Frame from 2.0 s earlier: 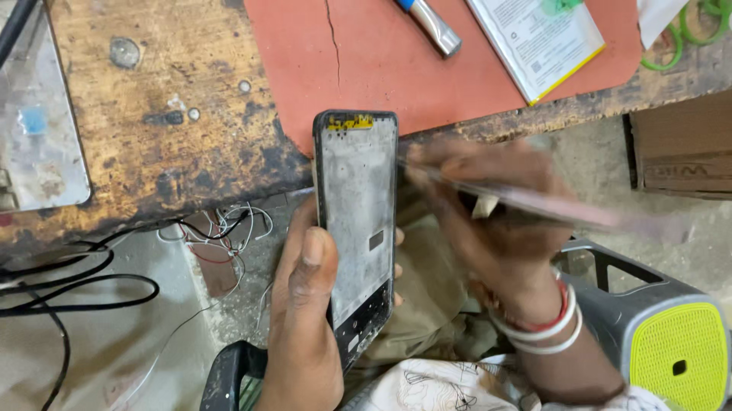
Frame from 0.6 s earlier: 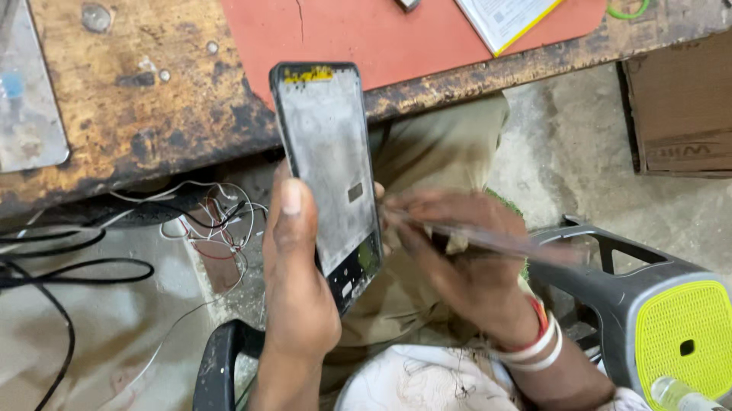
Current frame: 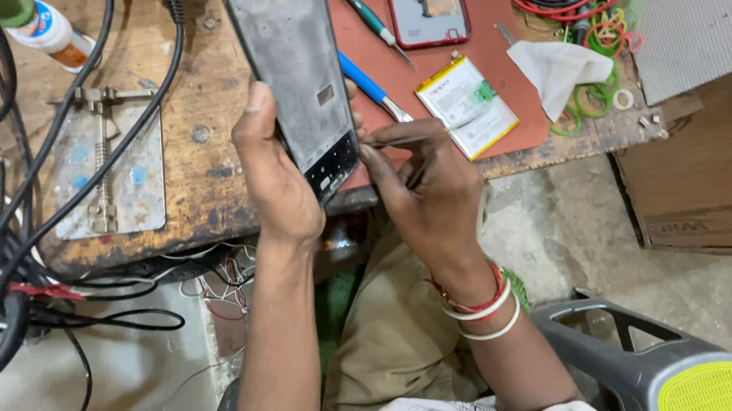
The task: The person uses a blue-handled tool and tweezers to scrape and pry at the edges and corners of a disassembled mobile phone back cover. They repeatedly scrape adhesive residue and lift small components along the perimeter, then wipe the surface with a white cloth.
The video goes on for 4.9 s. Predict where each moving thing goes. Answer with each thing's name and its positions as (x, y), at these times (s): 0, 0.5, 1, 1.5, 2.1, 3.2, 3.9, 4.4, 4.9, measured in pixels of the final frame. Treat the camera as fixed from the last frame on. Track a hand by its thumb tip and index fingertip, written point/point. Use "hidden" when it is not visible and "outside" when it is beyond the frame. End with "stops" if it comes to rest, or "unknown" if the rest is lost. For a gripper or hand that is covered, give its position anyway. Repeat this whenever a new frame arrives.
disassembled phone frame: (300, 86) (283, 71) (302, 64) (321, 78) (328, 92) (321, 89) (271, 120) (280, 175) (270, 157)
metal tweezers: (426, 136) (451, 117) (440, 97) (443, 91) (423, 63) (432, 118) (449, 123) (420, 136) (429, 103)
left hand: (243, 92)/(317, 74) (245, 97)/(278, 53) (274, 55)/(247, 3) (318, 89)/(288, 39) (266, 50)/(333, 71) (254, 62)/(299, 42) (260, 173)/(260, 94) (297, 233)/(296, 154) (309, 237)/(299, 157)
right hand: (371, 154)/(397, 146) (374, 151)/(398, 131) (361, 118)/(386, 106) (369, 138)/(394, 130) (364, 99)/(395, 90) (369, 134)/(398, 119) (365, 140)/(393, 128) (354, 152)/(394, 127) (356, 148)/(384, 139)

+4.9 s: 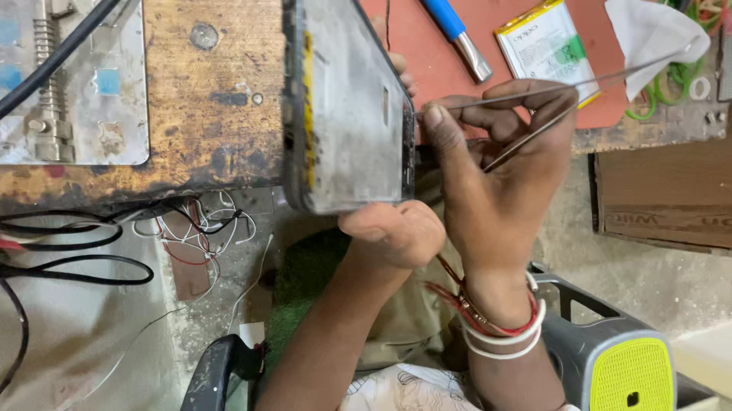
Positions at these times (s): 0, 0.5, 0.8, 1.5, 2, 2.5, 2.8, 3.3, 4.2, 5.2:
disassembled phone frame: (349, 114) (328, 178) (376, 263) (362, 260) (355, 257) (349, 245) (351, 249) (344, 240) (347, 239) (348, 251)
metal tweezers: (560, 91) (575, 128) (605, 150) (552, 114) (527, 118) (515, 89) (529, 108) (527, 103) (518, 115) (532, 81)
left hand: (390, 226)/(374, 121) (380, 269)/(328, 147) (461, 295)/(316, 252) (430, 257)/(329, 249) (425, 257)/(321, 243) (422, 247)/(318, 230) (420, 245)/(315, 231) (418, 246)/(312, 215) (422, 237)/(319, 211) (422, 246)/(309, 226)
right hand: (438, 124)/(488, 121) (471, 141)/(530, 119) (488, 156)/(547, 148) (436, 152)/(481, 123) (432, 149)/(473, 120) (423, 108)/(468, 83) (446, 145)/(489, 113) (439, 145)/(481, 114) (436, 135)/(476, 114) (430, 135)/(474, 104)

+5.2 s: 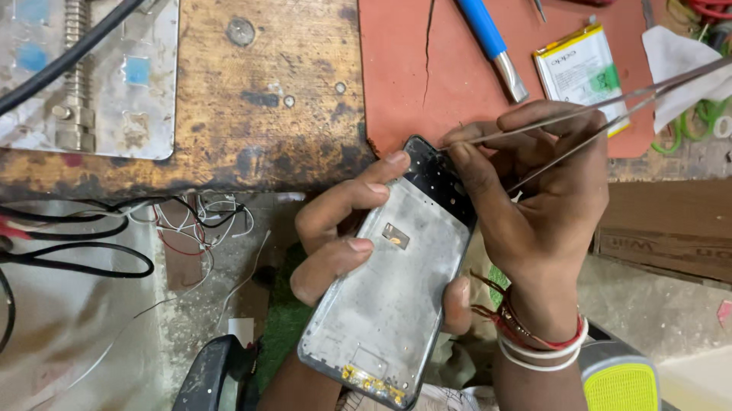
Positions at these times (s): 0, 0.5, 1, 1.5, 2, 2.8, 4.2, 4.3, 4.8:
disassembled phone frame: (395, 274) (422, 326) (480, 337) (443, 307) (440, 277) (434, 277) (432, 288) (435, 289) (434, 282)
metal tweezers: (589, 111) (660, 284) (680, 310) hidden hidden (674, 197) (665, 209) (665, 210) (553, 218)
white cloth: (684, 69) (684, 69) (684, 69) (684, 69) (713, 155) (512, 239) (533, 135) stops
left hand: (467, 272)/(360, 248) (510, 340)/(387, 335) (371, 298)/(423, 217) (385, 252)/(463, 228) (387, 230)/(465, 235) (386, 231)/(462, 239) (381, 223)/(478, 235) (378, 230)/(472, 233) (377, 225)/(465, 233)
right hand: (470, 153)/(524, 127) (574, 291)/(597, 273) (540, 320)/(575, 298) outside outside/(723, 136) (507, 203)/(603, 206) (632, 140)/(632, 151) (670, 177)/(648, 168) (488, 184)/(512, 176)

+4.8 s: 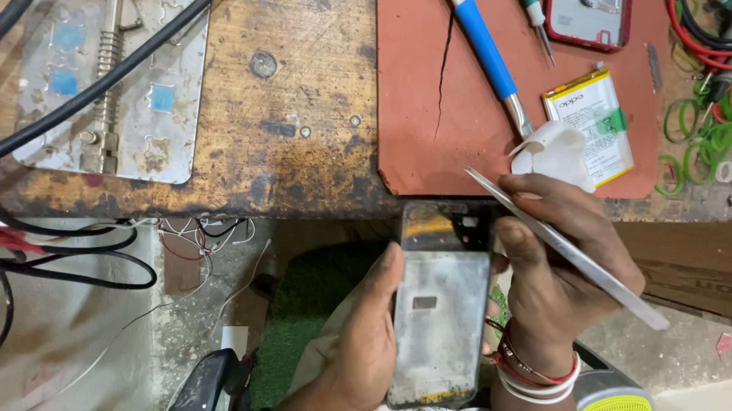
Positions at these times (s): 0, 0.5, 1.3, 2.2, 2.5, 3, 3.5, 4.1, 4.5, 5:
disassembled phone frame: (441, 306) (438, 292) (443, 289) (436, 291) (436, 284) (434, 286) (432, 287) (430, 293) (431, 285) (427, 283)
metal tweezers: (568, 250) (562, 250) (563, 248) (553, 239) (551, 240) (534, 236) (523, 236) (510, 255) (513, 248) (506, 247)
left hand: (387, 244)/(475, 256) (386, 236)/(465, 242) (388, 230)/(456, 230) (380, 237)/(434, 235) (386, 232)/(462, 231) (389, 238)/(455, 232) (386, 237)/(439, 228) (383, 244)/(419, 233) (388, 238)/(430, 225) (384, 237)/(433, 233)
right hand: (502, 211)/(527, 202) (494, 219)/(519, 213) (489, 217)/(518, 213) (470, 205)/(500, 206) (468, 205)/(496, 205) (453, 217)/(476, 202) (446, 229)/(459, 207) (442, 217)/(481, 208) (435, 218)/(468, 210) (421, 216)/(444, 197)

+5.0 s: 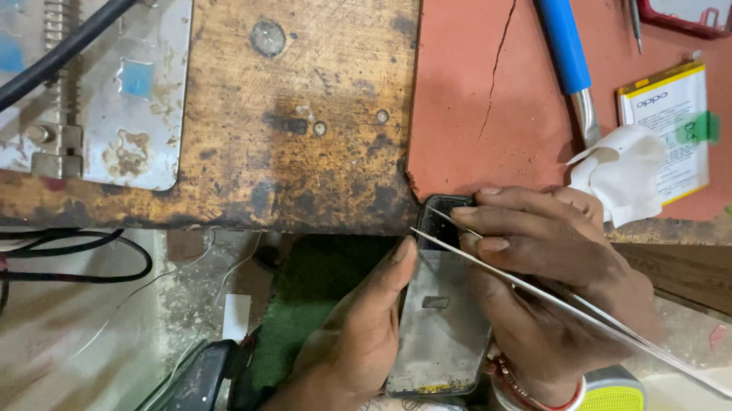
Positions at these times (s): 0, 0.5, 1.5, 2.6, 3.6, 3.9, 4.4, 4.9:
disassembled phone frame: (446, 301) (439, 315) (465, 301) (462, 299) (459, 294) (470, 295) (482, 297) (483, 303)
metal tweezers: (566, 308) (578, 334) (718, 252) (650, 323) (666, 311) (691, 308) (705, 278) (706, 272)
left hand: (401, 244)/(458, 241) (394, 254)/(438, 243) (410, 237)/(507, 238) (403, 248)/(476, 243) (400, 245)/(458, 239) (430, 291)/(417, 247) (434, 257)/(477, 226) (444, 257)/(486, 221)
right hand: (454, 242)/(489, 226) (481, 255)/(525, 257) (576, 216)/(665, 220) (553, 224)/(616, 250) (553, 223)/(623, 248) (582, 219)/(667, 252) (597, 219)/(668, 246) (583, 217)/(665, 237)

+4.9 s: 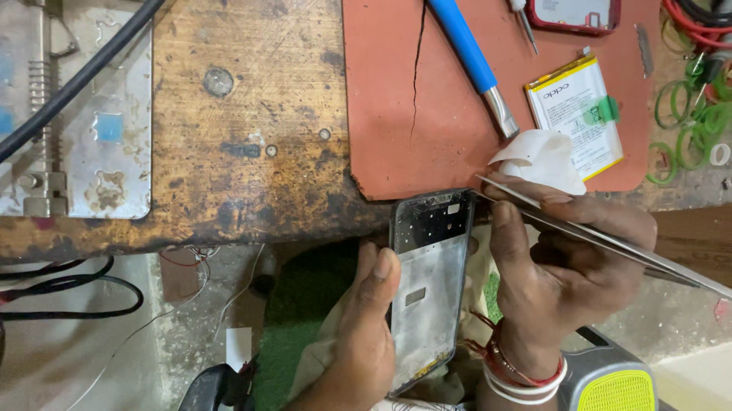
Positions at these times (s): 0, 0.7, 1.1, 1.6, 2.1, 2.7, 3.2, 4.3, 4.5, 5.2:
disassembled phone frame: (429, 291) (422, 291) (420, 293) (415, 288) (420, 291) (412, 281) (417, 284) (417, 323) (419, 315) (419, 317)
metal tweezers: (604, 237) (543, 268) (518, 271) (511, 263) (520, 269) (531, 241) (513, 261) hidden hidden (536, 371)
white cloth: (540, 161) (540, 161) (540, 161) (540, 161) (540, 161) (540, 161) (540, 161) (540, 161) (509, 180) (424, 303)
left hand: (385, 253)/(427, 220) (368, 245)/(441, 237) (361, 246)/(432, 237) (361, 241)/(433, 231) (365, 244)/(438, 237) (354, 235)/(434, 226) (361, 240)/(429, 231) (356, 272)/(441, 254) (359, 272)/(436, 249) (362, 276)/(424, 250)
right hand: (505, 205)/(568, 212) (475, 231)/(506, 222) (449, 222)/(478, 224) (447, 213)/(476, 221) (450, 218)/(476, 219) (446, 201)/(470, 197) (440, 210)/(460, 212) (637, 219)/(622, 172) (542, 173)/(563, 164) (442, 271)/(458, 252)

